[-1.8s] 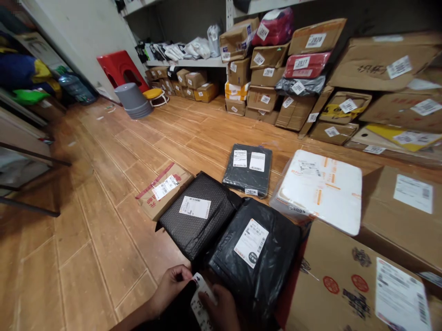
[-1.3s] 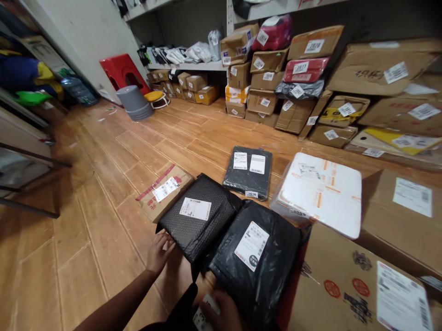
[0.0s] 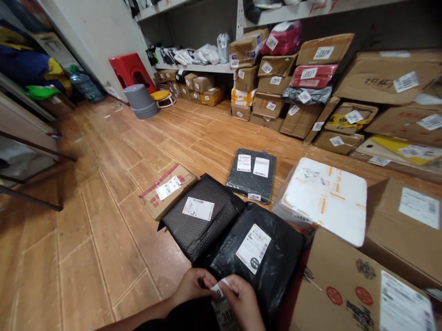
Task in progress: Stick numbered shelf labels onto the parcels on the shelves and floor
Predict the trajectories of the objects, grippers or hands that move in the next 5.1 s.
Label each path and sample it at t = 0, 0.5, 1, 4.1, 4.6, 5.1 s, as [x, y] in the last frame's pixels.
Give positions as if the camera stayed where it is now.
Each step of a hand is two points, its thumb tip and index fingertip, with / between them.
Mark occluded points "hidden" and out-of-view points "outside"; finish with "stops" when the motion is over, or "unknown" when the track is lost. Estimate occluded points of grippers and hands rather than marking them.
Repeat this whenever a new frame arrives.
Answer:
small white number label: [218, 288] [216, 284] [185, 259] hidden hidden hidden
left hand: [222, 299]/[216, 289] [217, 280]/[213, 283] [179, 256]/[181, 262] unknown
right hand: [219, 281]/[218, 288] [219, 277]/[227, 293] [209, 296]/[218, 307] unknown

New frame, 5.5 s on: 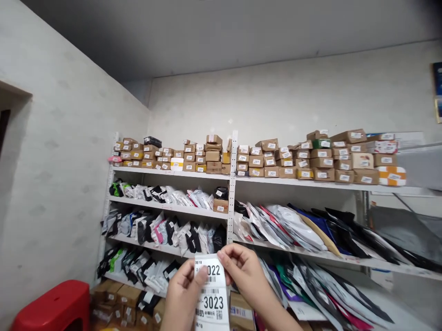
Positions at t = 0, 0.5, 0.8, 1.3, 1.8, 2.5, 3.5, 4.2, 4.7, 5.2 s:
strip of numbered labels: [212, 294] [200, 215] [210, 203] [212, 190] [213, 187] [210, 186] [207, 183] [206, 181] stops
label 3022: [210, 271] [202, 207] [211, 196] [214, 177] [214, 174] [216, 167] hidden [214, 167] stops
label 3023: [212, 303] [199, 215] [209, 203] [213, 182] [214, 178] [211, 177] [209, 166] [213, 156] stops
label 3024: hidden [198, 221] [208, 208] [212, 187] [214, 183] [211, 181] [209, 171] [208, 164] [209, 160] [214, 147]
label 3025: hidden hidden hidden [211, 190] [212, 187] [210, 185] [207, 175] [207, 169] [207, 165] [208, 163]
label 3026: hidden hidden hidden [211, 195] [212, 191] [209, 190] [207, 180] [208, 174] [208, 169] [210, 168]
label 3027: hidden hidden hidden hidden hidden [208, 193] [206, 185] [207, 178] [208, 174] [209, 172]
label 3028: hidden hidden hidden hidden hidden hidden [205, 188] [206, 182] [207, 178] [208, 177]
label 3016: hidden hidden hidden hidden hidden hidden [205, 191] [205, 186] [205, 183] [207, 181]
left hand: [209, 265]/[208, 267] [200, 202]/[204, 206] [211, 194]/[213, 197] [214, 174]/[213, 178] [214, 174]/[214, 176] [212, 177]/[211, 179] [209, 166]/[210, 166] [207, 165]/[208, 168] [208, 159]/[208, 162] [210, 164]/[208, 166]
right hand: [217, 252]/[221, 264] [202, 201]/[205, 202] [211, 193]/[213, 194] [213, 175]/[215, 175] [215, 173]/[215, 173] [216, 167]/[217, 163] [210, 165]/[211, 165] [213, 157]/[214, 155] [209, 159]/[210, 158] [215, 145]/[215, 145]

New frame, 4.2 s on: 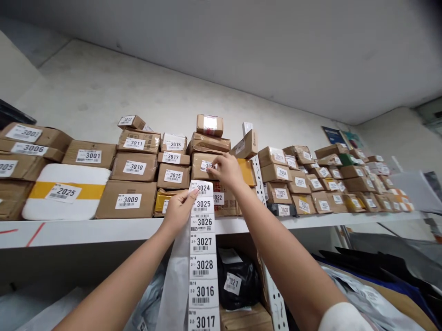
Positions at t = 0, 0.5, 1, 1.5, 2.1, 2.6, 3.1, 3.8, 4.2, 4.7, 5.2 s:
strip of numbered labels: [202, 257] [200, 247] [206, 245] [194, 243] [198, 234] [198, 231] [199, 225] [157, 230] [116, 241] [164, 247] [235, 277]
label 3024: [202, 188] [205, 175] [213, 142] stops
label 3025: [202, 205] [206, 189] [208, 182] [194, 185] [202, 170] [196, 168] [207, 123] stops
label 3026: [202, 222] [204, 205] [210, 199] [196, 201] [202, 186] [197, 182] [198, 177] [150, 191] [112, 203] [167, 201] [243, 228]
label 3027: [202, 243] [202, 223] [208, 216] [195, 220] [201, 201] [197, 198] [201, 193] [157, 209] [118, 227] [168, 222] [239, 248]
label 3028: [203, 267] [200, 244] [207, 237] [194, 240] [200, 219] [197, 214] [200, 208] [157, 234] [114, 258] [164, 247] [235, 271]
label 3016: [204, 293] [197, 269] [206, 260] [194, 263] [197, 240] [197, 233] [199, 226] [155, 257] [156, 265] [158, 277] [232, 296]
label 3017: [204, 321] [195, 297] [204, 285] [192, 287] [195, 263] [198, 253] [198, 245] hidden hidden hidden [230, 322]
small cardboard box labeled 3013: [131, 122] [131, 122] [131, 122] [131, 122] [131, 122] [131, 122] [131, 122] [129, 122] [141, 124] stops
left hand: [200, 190]/[199, 201] [204, 170]/[200, 180] [211, 185]/[201, 193] [198, 188]/[190, 193] [204, 174]/[203, 174] [192, 165]/[192, 175] [202, 189]/[203, 189] [158, 204]/[160, 205] [117, 222]/[121, 220] [170, 212]/[173, 213] [237, 223]/[229, 239]
right hand: [209, 168]/[213, 165] [208, 171]/[209, 169] [217, 138]/[216, 139] [212, 145]/[213, 142] [201, 172]/[205, 168] [198, 164]/[200, 164] [215, 120]/[214, 118] [135, 123]/[125, 111] [144, 126]/[134, 120] [173, 209]/[175, 207] [243, 226]/[245, 226]

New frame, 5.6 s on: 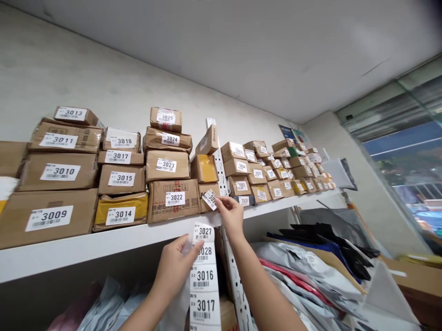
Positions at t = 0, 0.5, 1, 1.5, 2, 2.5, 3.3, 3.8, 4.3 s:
strip of numbered labels: [204, 277] [201, 273] [193, 262] [182, 262] [194, 256] [194, 255] [203, 250] [175, 265] [155, 276]
label 3027: [203, 232] [194, 221] [201, 209] [194, 203] [206, 170] stops
label 3028: [204, 252] [198, 238] [200, 227] [190, 220] [195, 199] [189, 194] [197, 161] [215, 138] [214, 136]
label 3016: [204, 277] [200, 260] [195, 249] [186, 240] [195, 217] [191, 214] [196, 185] [178, 226] [158, 273]
label 3017: [205, 307] [203, 283] [190, 273] [184, 258] [194, 239] [193, 235] [200, 201] [179, 253] [158, 307]
left hand: [203, 239]/[201, 249] [194, 229]/[197, 235] [202, 206]/[200, 218] [190, 196]/[189, 210] [192, 205]/[190, 210] [187, 202]/[188, 206] [186, 198]/[179, 216] [157, 223]/[152, 238] [148, 245]/[141, 247]
right hand: [216, 198]/[216, 200] [212, 201]/[210, 200] [205, 207]/[206, 202] [198, 202]/[201, 202] [208, 168]/[210, 170] [199, 167]/[202, 164] [201, 156]/[203, 157] [218, 140]/[220, 140] [214, 137]/[219, 140]

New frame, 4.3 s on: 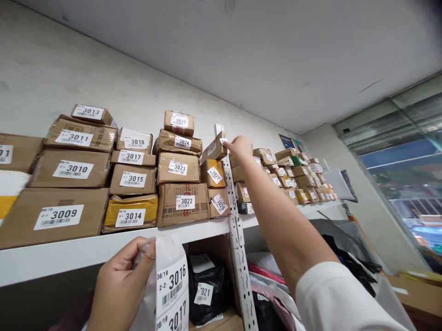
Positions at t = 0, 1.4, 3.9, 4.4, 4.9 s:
strip of numbered labels: [169, 283] [151, 305] hidden hidden hidden
label 3016: [172, 280] [152, 297] hidden hidden hidden
label 3017: [173, 318] outside hidden hidden hidden
left hand: [163, 250]/[153, 251] [145, 264]/[132, 274] outside/[128, 329] outside outside

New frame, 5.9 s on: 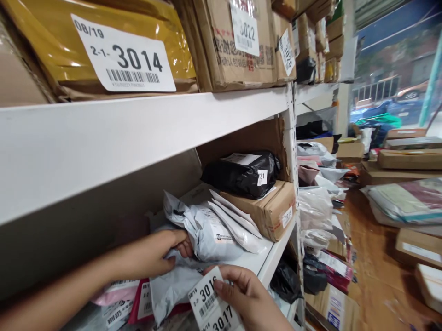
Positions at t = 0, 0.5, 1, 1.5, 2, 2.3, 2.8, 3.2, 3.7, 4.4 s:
strip of numbered labels: [213, 303] [201, 323] [194, 320] outside outside outside [186, 328] outside [239, 312] [227, 302]
label 3016: [207, 292] [191, 290] [183, 282] [183, 289] [181, 298] stops
label 3017: [220, 321] [202, 326] [190, 313] outside outside [169, 281] [166, 276] hidden hidden hidden
light gray plastic mailer: [174, 285] [170, 284] [162, 273] [188, 284] [176, 278] [159, 262] [157, 254] [172, 271] [176, 284] [174, 285]
left hand: [170, 263]/[190, 256] [189, 266]/[188, 270] [189, 270]/[183, 274] [183, 276]/[180, 256] [157, 304]/[158, 308] [164, 255]/[160, 279] [174, 256]/[164, 267] [170, 265]/[166, 264] [190, 259]/[200, 268] [208, 239]/[205, 238]
right hand: [214, 283]/[209, 280] [198, 278]/[193, 292] [188, 278]/[194, 292] outside outside/[225, 322] [172, 292]/[173, 276] [170, 264]/[187, 276] [198, 314]/[227, 318] [234, 279]/[220, 276] [214, 259]/[220, 266]

